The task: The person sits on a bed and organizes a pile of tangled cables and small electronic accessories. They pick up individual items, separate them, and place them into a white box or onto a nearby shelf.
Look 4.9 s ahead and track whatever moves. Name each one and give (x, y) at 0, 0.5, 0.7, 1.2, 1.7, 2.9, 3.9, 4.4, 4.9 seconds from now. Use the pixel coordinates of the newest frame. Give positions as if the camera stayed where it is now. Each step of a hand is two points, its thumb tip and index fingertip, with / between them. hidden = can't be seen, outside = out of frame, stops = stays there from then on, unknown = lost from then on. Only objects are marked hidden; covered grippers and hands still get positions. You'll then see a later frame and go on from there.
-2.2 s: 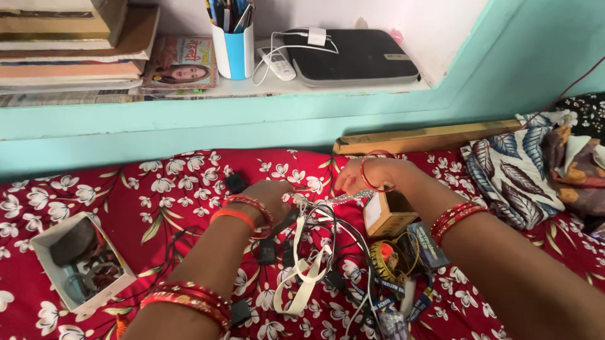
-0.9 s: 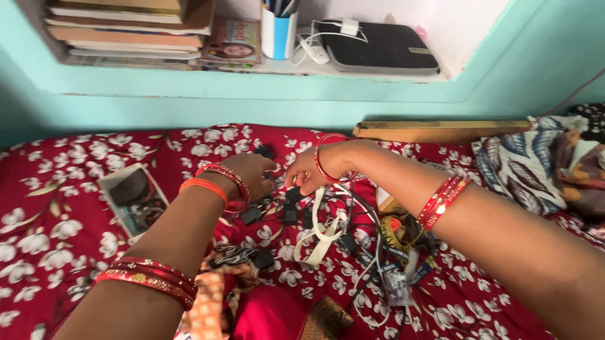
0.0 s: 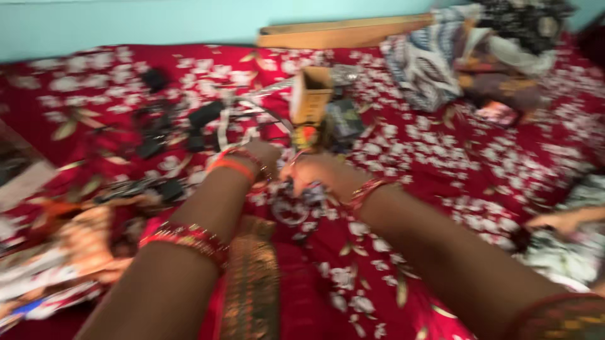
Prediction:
small clear plastic jar: (312, 195) (285, 169) (273, 158) outside outside hidden hidden hidden hidden
left hand: (265, 176)/(273, 165) (273, 184)/(277, 175) (248, 171)/(258, 154) outside outside unknown
right hand: (300, 195)/(284, 178) (310, 195)/(303, 176) (282, 187)/(289, 164) outside unknown

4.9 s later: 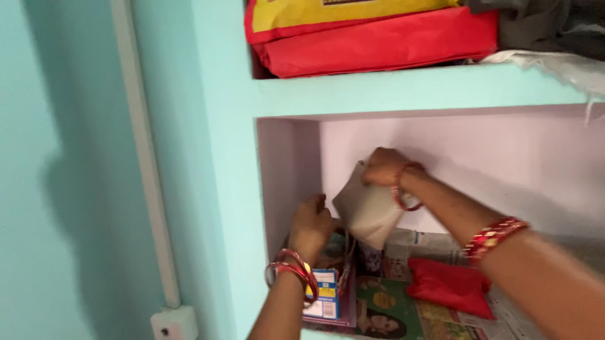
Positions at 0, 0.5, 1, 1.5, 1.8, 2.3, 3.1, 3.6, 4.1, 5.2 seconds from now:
beige zip pouch: (369, 208) (324, 211) (327, 204) (319, 201) (336, 208) (339, 198) stops
red cloth pouch: (450, 286) (450, 286) (450, 286) (450, 286) (450, 286) (458, 297) (318, 219) (323, 230) (330, 231) (339, 257)
left hand: (322, 208)/(324, 194) (304, 225)/(304, 208) (343, 255)/(316, 251) (340, 250)/(326, 229) (378, 255)/(382, 233) (422, 288)/(425, 280) (298, 222)/(304, 209) (303, 207)/(301, 206) (308, 201)/(306, 200) (300, 325)/(306, 295)
right hand: (366, 182)/(376, 179) (323, 189)/(325, 184) (326, 190)/(324, 186) (329, 197)/(324, 177) (378, 214)/(371, 198) (454, 297)/(462, 283) (322, 208)/(315, 199) (329, 226)/(332, 216) (350, 210)/(345, 204) (331, 337)/(331, 324)

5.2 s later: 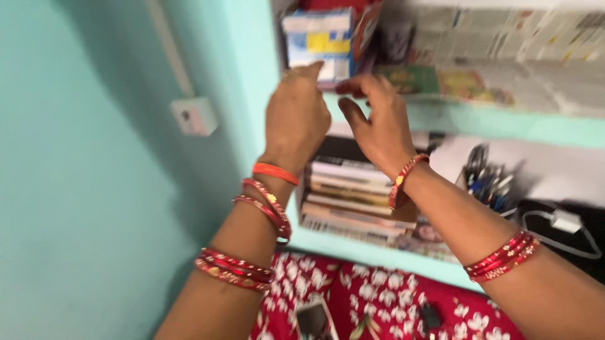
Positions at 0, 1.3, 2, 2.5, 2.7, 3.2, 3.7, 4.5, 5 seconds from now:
small white cardboard box of accessories: (315, 321) (328, 321) (312, 280) (321, 278) (483, 230) outside (435, 63) (430, 62) (428, 28)
left hand: (312, 93)/(319, 64) outside (308, 306)/(294, 284) (293, 239)/(291, 218) (373, 142)/(374, 147) outside/(419, 20) (382, 61)/(377, 66) (392, 91)/(387, 54) (442, 76)/(423, 77)
right hand: (343, 105)/(344, 92) outside (343, 292)/(342, 294) (353, 266)/(354, 213) (474, 193)/(480, 168) outside (429, 76)/(441, 64) (445, 44)/(456, 33) (412, 16)/(425, 17)

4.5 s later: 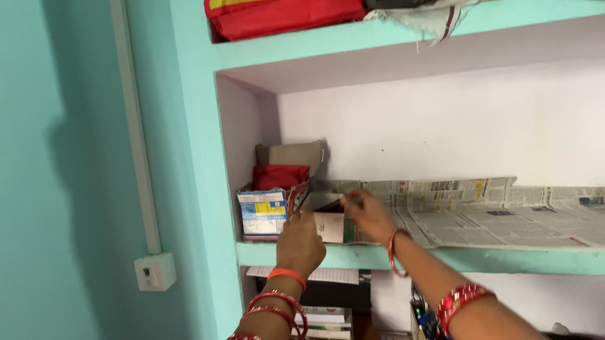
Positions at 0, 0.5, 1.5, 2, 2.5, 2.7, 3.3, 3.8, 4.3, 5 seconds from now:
small clear plastic jar: hidden hidden hidden hidden hidden (371, 194) (387, 211) (389, 196) stops
small white cardboard box of accessories: (325, 218) (325, 205) (328, 205) (329, 206) (330, 205) (332, 213) (324, 208) (327, 212) (317, 202) hidden
left hand: (312, 235)/(307, 211) (346, 223)/(335, 224) (344, 233)/(340, 231) (343, 238)/(340, 233) (347, 241)/(342, 237) (346, 246)/(343, 243) (331, 234)/(329, 232) (338, 245)/(331, 210) (325, 231)/(321, 198) outside/(265, 331)
right hand: (342, 204)/(350, 196) (328, 183)/(337, 183) (328, 205)/(332, 205) (325, 201)/(326, 199) (329, 199)/(333, 192) (365, 198)/(371, 188) (380, 218)/(390, 200) (336, 216)/(331, 214) (334, 199)/(337, 198) outside/(304, 337)

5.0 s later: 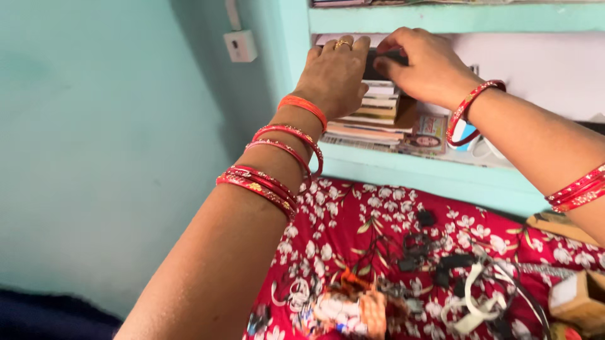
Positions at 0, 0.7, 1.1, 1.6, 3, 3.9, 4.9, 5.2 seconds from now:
bundle of white and black cables: (295, 296) (295, 296) (295, 296) hidden (305, 216) (409, 130) outside outside
left hand: (361, 90)/(359, 46) (362, 189)/(367, 172) (390, 212)/(388, 198) (341, 257)/(331, 251) (312, 196)/(309, 199) (336, 110)/(313, 88) outside outside
right hand: (378, 66)/(385, 50) (368, 180)/(370, 170) (402, 208)/(399, 203) (345, 253)/(340, 250) (322, 190)/(318, 181) (383, 142)/(384, 141) outside outside

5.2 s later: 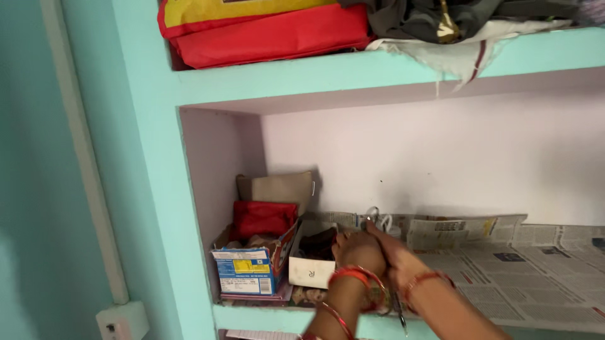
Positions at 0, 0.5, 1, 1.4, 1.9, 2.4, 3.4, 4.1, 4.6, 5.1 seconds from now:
bundle of white and black cables: (376, 225) (358, 175) (321, 224) (306, 222) hidden hidden hidden hidden hidden hidden
left hand: (376, 256)/(363, 239) (310, 218)/(316, 210) (306, 255)/(307, 252) (315, 254)/(315, 250) (336, 309)/(339, 295) outside outside outside outside outside
right hand: (370, 220)/(354, 233) (362, 168)/(351, 174) (314, 224)/(318, 230) (314, 232)/(313, 232) (351, 289)/(346, 282) outside outside outside outside outside

